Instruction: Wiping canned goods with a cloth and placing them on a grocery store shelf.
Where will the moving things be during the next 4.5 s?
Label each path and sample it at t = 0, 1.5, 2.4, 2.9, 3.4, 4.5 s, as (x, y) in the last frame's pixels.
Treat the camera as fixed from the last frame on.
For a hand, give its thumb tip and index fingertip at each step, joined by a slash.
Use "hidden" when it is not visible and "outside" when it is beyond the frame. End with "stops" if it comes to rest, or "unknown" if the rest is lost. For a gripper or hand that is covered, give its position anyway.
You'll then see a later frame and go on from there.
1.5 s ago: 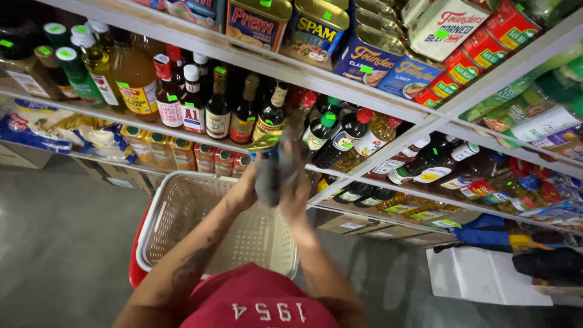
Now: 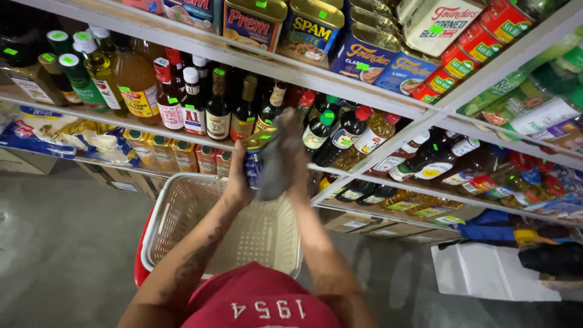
gray cloth: (275, 166) (328, 152) (307, 142) (313, 155) (323, 191) (325, 81)
blue SPAM can: (258, 157) (271, 140) (283, 146) (277, 143) (308, 149) (309, 49)
left hand: (236, 136)/(264, 141) (288, 161)/(253, 132) (273, 133)/(291, 140) (285, 167)/(262, 135) (300, 178)/(300, 124) (303, 60)/(292, 23)
right hand: (284, 150)/(286, 135) (334, 155)/(351, 136) (297, 144)/(315, 125) (318, 148)/(333, 133) (296, 172)/(326, 130) (322, 78)/(338, 43)

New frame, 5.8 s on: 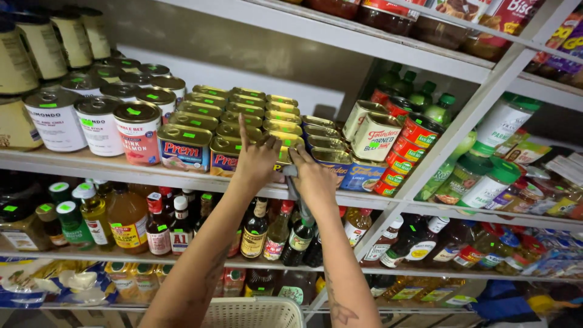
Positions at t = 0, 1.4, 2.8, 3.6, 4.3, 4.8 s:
gray cloth: (295, 187) (300, 180) (309, 130) (311, 134) (309, 137) (317, 155)
left hand: (282, 172)/(276, 143) (268, 171)/(258, 141) (268, 101)/(267, 103) (271, 96)/(271, 105) (254, 111)/(255, 116) (256, 126)/(261, 129)
right hand: (296, 180)/(292, 153) (300, 183)/(300, 160) (308, 113)/(302, 110) (305, 122)/(305, 121) (302, 127)/(301, 126) (310, 141)/(303, 137)

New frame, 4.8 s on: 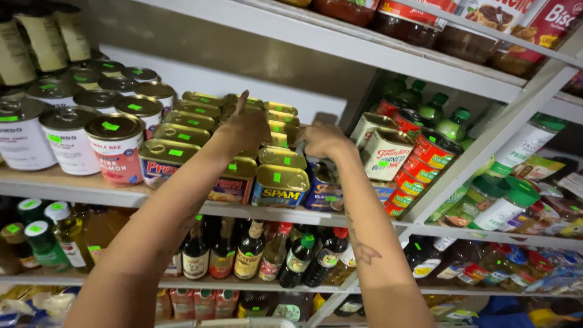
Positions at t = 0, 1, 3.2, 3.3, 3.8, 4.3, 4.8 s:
gray cloth: (319, 164) (309, 249) outside outside (347, 193) (351, 206) outside
blue SPAM can: (280, 187) (282, 191) hidden hidden (282, 174) stops
dark blue Founders Classic can: (324, 191) (324, 191) outside outside stops
dark blue Founders Classic can: (333, 168) (333, 168) hidden hidden (337, 171) (341, 156) (350, 302)
left hand: (253, 133)/(259, 135) (266, 191)/(265, 179) outside outside (328, 188)/(335, 173) (345, 166)/(345, 167) (331, 298)/(334, 274)
right hand: (312, 149)/(303, 144) (306, 238)/(294, 204) outside outside (353, 201)/(349, 172) (354, 199)/(354, 169) (349, 314)/(371, 277)

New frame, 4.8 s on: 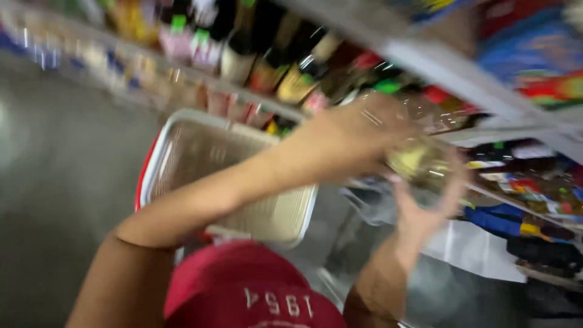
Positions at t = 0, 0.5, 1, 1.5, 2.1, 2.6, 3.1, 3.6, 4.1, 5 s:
gray cloth: (372, 202) (258, 202) (263, 202) (460, 47) (511, 63) (367, 198) (256, 204) (272, 177) outside (527, 72)
dark blue Founders Classic can: (421, 162) (240, 189) hidden hidden hidden hidden (232, 169) stops
dark blue Founders Classic can: hidden hidden hidden outside outside (373, 137) (242, 188) hidden hidden hidden
left hand: (385, 149)/(414, 125) (245, 196)/(245, 193) (260, 182)/(257, 175) outside outside (355, 154)/(385, 99) (238, 200)/(235, 194) (256, 171)/(257, 168) outside outside
right hand: (387, 172)/(439, 149) (250, 192)/(249, 185) (263, 182)/(266, 179) outside outside (362, 165)/(389, 136) (256, 188)/(255, 180) (271, 158)/(271, 149) outside (545, 21)/outside

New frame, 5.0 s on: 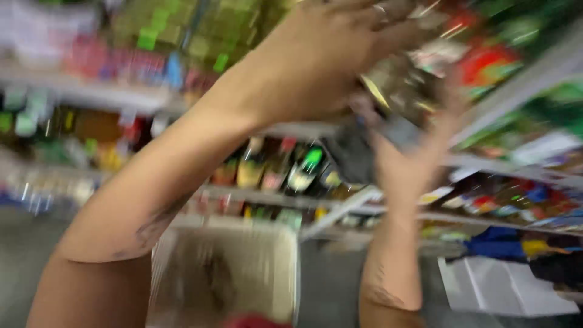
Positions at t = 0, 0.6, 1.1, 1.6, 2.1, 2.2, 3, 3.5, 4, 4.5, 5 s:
gray cloth: (364, 153) (239, 294) (248, 247) (372, 85) (340, 55) (340, 54) (339, 84) (289, 224) (235, 254) (236, 246) (238, 229)
dark blue Founders Classic can: (401, 87) (225, 274) hidden hidden hidden hidden hidden hidden (226, 251) (232, 233) (195, 232)
left hand: (360, 102)/(414, 36) (228, 283)/(221, 273) (248, 255)/(239, 238) (363, 127)/(370, 89) (341, 125)/(330, 110) (342, 126)/(330, 111) (347, 124)/(338, 115) (271, 207)/(270, 187) (213, 250)/(203, 254) (241, 240)/(230, 240) (208, 247)/(188, 234)
right hand: (363, 119)/(430, 73) (239, 279)/(233, 267) (252, 236)/(257, 225) (365, 117)/(369, 103) (327, 70)/(328, 73) (325, 70)/(326, 73) (351, 102)/(343, 100) (296, 226)/(322, 202) (235, 247)/(241, 240) (231, 229)/(239, 230) (253, 223)/(250, 217)

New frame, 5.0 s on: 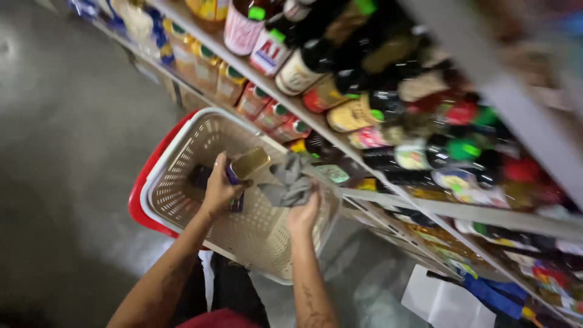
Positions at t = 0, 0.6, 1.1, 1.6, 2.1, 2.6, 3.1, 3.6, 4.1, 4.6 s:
gray cloth: (289, 182) (292, 160) (275, 172) (327, 193) (303, 209) (341, 188) (441, 171) (410, 188) (446, 193) (411, 187)
dark blue Founders Classic can: (248, 165) (252, 139) (252, 142) (295, 195) (306, 144) (358, 176) (384, 188) (352, 172) (371, 178) (370, 179)
left hand: (252, 185)/(238, 162) (257, 145)/(245, 141) (259, 128)/(265, 120) (271, 195)/(290, 134) (263, 118)/(319, 125) (345, 140)/(341, 115) (378, 227)/(387, 169) (361, 205)/(366, 169) (380, 149)/(377, 149) (344, 131)/(362, 144)
right hand: (309, 185)/(304, 176) (273, 170)/(274, 148) (286, 151)/(297, 122) (292, 142)/(330, 128) (254, 209)/(305, 175) (375, 176)/(386, 175) (428, 189)/(430, 174) (377, 205)/(397, 177) (375, 211)/(400, 179) (417, 190)/(414, 167)

